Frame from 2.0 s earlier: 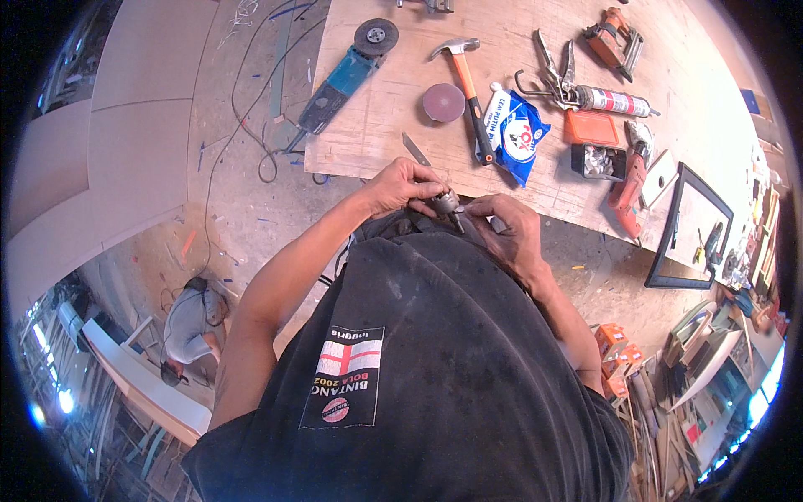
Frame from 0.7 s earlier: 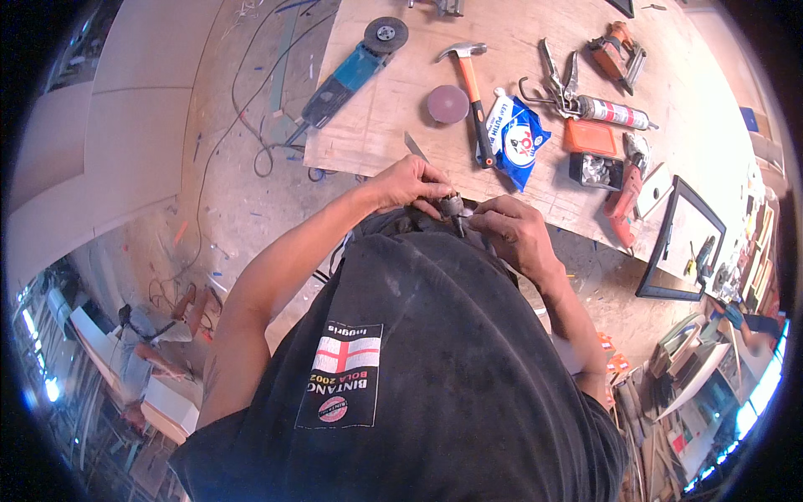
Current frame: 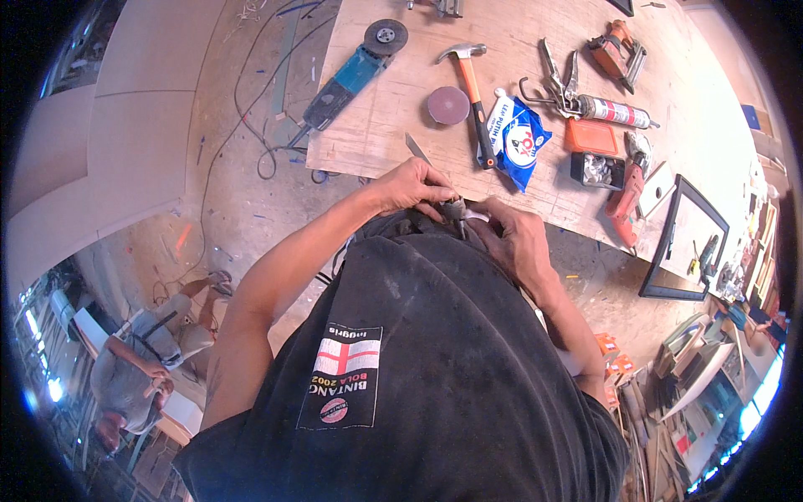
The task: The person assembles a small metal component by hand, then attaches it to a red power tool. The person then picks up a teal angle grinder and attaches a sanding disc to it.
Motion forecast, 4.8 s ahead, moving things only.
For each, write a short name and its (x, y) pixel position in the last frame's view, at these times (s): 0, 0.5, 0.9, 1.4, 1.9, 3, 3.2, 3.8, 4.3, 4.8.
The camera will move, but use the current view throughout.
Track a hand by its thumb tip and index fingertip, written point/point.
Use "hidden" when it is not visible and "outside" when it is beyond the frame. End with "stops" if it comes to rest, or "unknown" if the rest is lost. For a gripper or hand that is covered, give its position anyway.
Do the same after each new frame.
right hand: (475, 228)/(485, 221) (482, 230)/(490, 220) (486, 230)/(491, 222) (498, 237)/(492, 226) (484, 230)/(492, 236) (493, 241)/(498, 225) (483, 237)/(490, 237) (476, 235)/(485, 232) (471, 242)/(481, 229) (474, 244)/(478, 232)

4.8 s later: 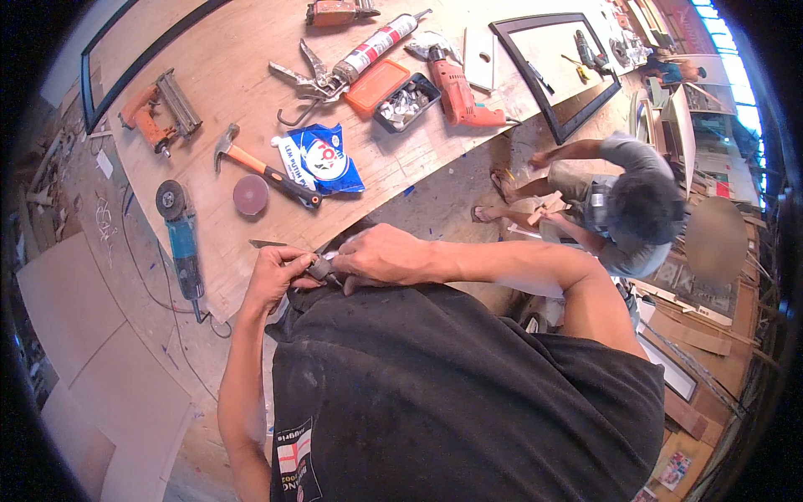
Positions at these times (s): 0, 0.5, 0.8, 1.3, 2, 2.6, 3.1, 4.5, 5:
metal hole saw bit: (320, 269) (320, 268) (325, 265) (328, 267) (321, 259) (318, 255) (318, 242) (282, 242) (279, 248)
small hex key: hidden hidden hidden hidden hidden hidden (330, 240) (301, 243) (292, 251)
left hand: (311, 257)/(317, 262) (310, 258)/(316, 262) (315, 255)/(321, 259) (318, 255)/(325, 259) (311, 246)/(317, 247) (305, 246)/(308, 233) (318, 249)/(316, 233) (277, 231)/(287, 228) (255, 237)/(282, 232)
right hand: (351, 277)/(347, 265) (355, 273)/(352, 262) (360, 265)/(357, 255) (354, 266)/(365, 259) (349, 261)/(361, 253) (350, 257)/(355, 250) (340, 236)/(353, 236) (300, 233)/(316, 243) (293, 253)/(303, 261)

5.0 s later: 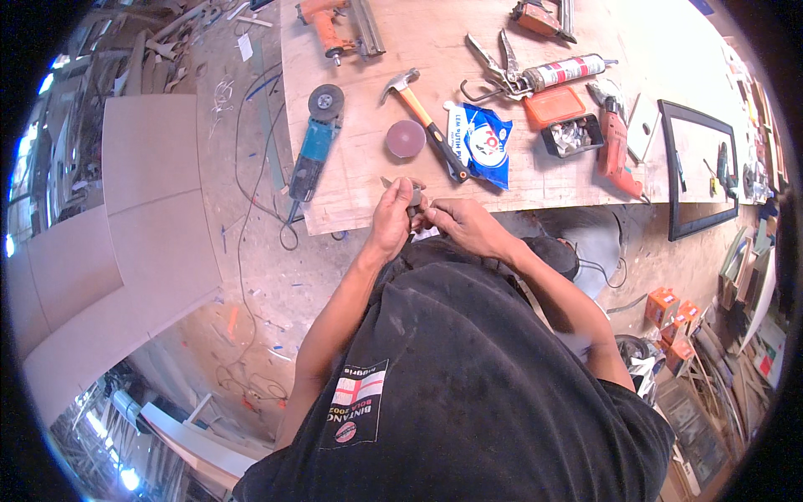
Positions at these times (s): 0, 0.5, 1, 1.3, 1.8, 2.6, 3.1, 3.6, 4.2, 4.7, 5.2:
metal hole saw bit: (414, 198) (411, 198) (415, 197) (412, 197) (405, 170) (410, 195) (415, 207) (389, 196) (390, 198) (399, 196) (405, 195)
small hex key: (427, 207) (425, 208) (426, 205) (423, 200) (417, 191) hidden hidden (432, 191) (421, 198) (412, 205) (415, 203)
left hand: (399, 176)/(423, 186) (382, 172)/(424, 188) (401, 177)/(425, 189) (397, 172)/(420, 185) (396, 163)/(404, 168) (421, 198)/(424, 198) (414, 192)/(420, 200) (380, 182)/(390, 183) (375, 177)/(395, 175) (382, 176)/(405, 175) (390, 176)/(411, 176)
right hand: (429, 209)/(429, 221) (434, 203)/(435, 220) (429, 209)/(434, 217) (429, 207)/(435, 217) (427, 184)/(427, 203) (436, 223)/(420, 202) (439, 224)/(436, 215) (446, 197)/(450, 184) (427, 225)/(423, 219) (420, 208)/(418, 198) (422, 205)/(418, 197)

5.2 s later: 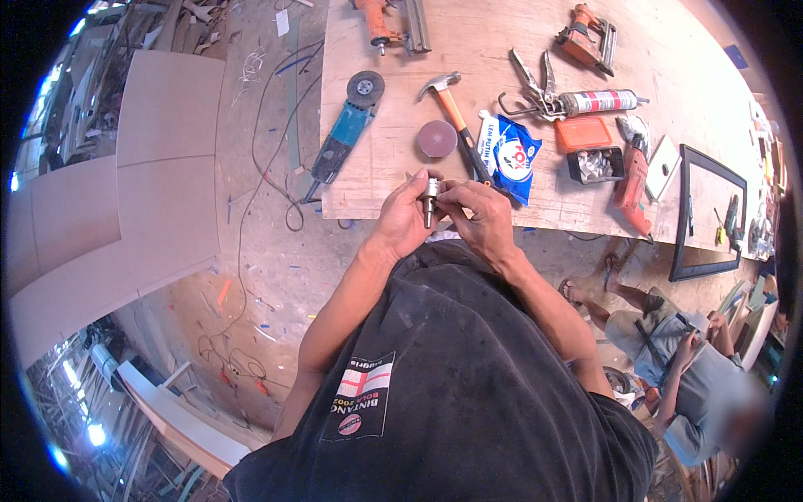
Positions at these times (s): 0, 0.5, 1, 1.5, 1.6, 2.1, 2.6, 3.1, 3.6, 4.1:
metal hole saw bit: (430, 193) (434, 198) (427, 206) (425, 221) (424, 222) (423, 221) (428, 210) (426, 217) stops
small hex key: (440, 202) hidden hidden hidden hidden (442, 222) (444, 209) hidden hidden hidden
left hand: (419, 172)/(440, 175) (428, 175)/(446, 179) (428, 188)/(451, 189) (435, 194)/(442, 207) (430, 189)/(441, 204) (391, 193)/(435, 202) (408, 173)/(439, 207) (406, 183)/(436, 213) (398, 188)/(429, 212) (399, 180)/(429, 205)
right hand: (446, 206)/(445, 197) (449, 210)/(450, 199) (447, 218)/(442, 203) (441, 231)/(442, 217) (444, 233)/(442, 219) (449, 245)/(446, 235) (452, 236)/(448, 222) (445, 235)/(443, 221) (437, 236)/(444, 225) (446, 226)/(440, 207)

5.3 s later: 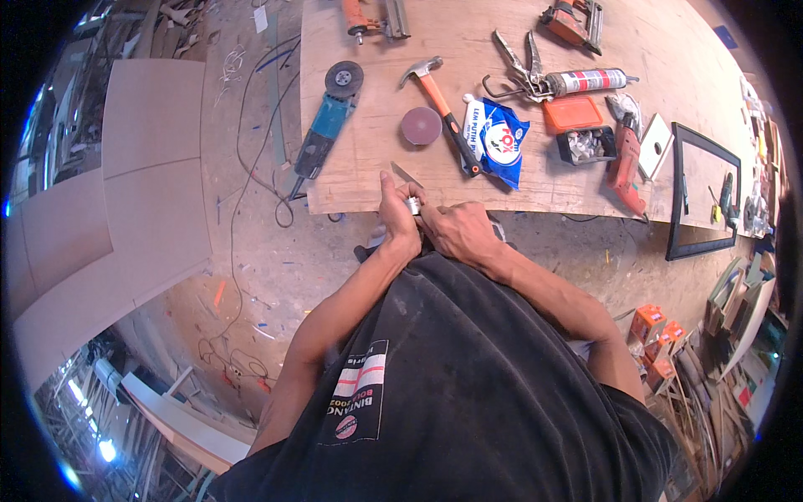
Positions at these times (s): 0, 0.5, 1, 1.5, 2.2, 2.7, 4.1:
metal hole saw bit: (413, 206) (413, 206) (413, 208) (435, 171) (431, 187) (465, 207) (666, 128)
red corded power drill: (625, 161) (625, 161) (625, 161) (625, 161) (625, 161) (625, 161) (702, 224)
left hand: (380, 174)/(419, 201) (381, 176)/(419, 201) (384, 176)/(418, 198) (406, 130)/(441, 164) (386, 146)/(437, 171) (470, 189)/(471, 186) (663, 116)/(668, 110)
right hand: (423, 223)/(432, 212) (427, 227)/(435, 216) (430, 230)/(434, 217) (449, 186)/(450, 182) (526, 145)/(529, 134) (613, 423)/(621, 427) (680, 252)/(685, 221)

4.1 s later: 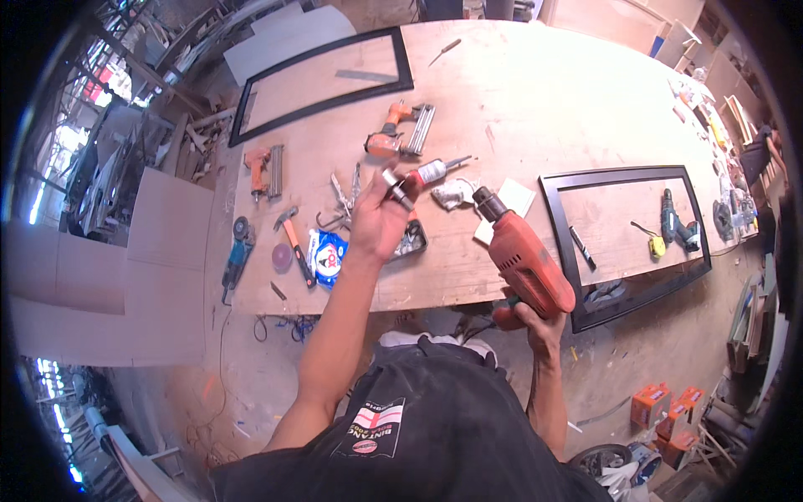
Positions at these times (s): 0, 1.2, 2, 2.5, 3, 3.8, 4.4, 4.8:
metal hole saw bit: (395, 188) (453, 153) (465, 183) (472, 190) (464, 188) (346, 249) (240, 414) (203, 444)
red corded power drill: (527, 261) (496, 277) (450, 310) (456, 312) (449, 312) (403, 347) (326, 441) (247, 462)
left hand: (375, 180)/(394, 171) (439, 147)/(476, 144) (501, 242)/(483, 265) (502, 263)/(485, 280) (497, 256)/(476, 275) (394, 294)/(378, 317) (289, 420)/(292, 439) (235, 450)/(238, 460)
right hand: (514, 308)/(526, 272) (464, 315)/(493, 290) (428, 323)/(476, 307) (475, 312)/(468, 288) (471, 314)/(464, 292) (399, 370)/(403, 360) (349, 445)/(337, 448) (304, 450)/(287, 437)

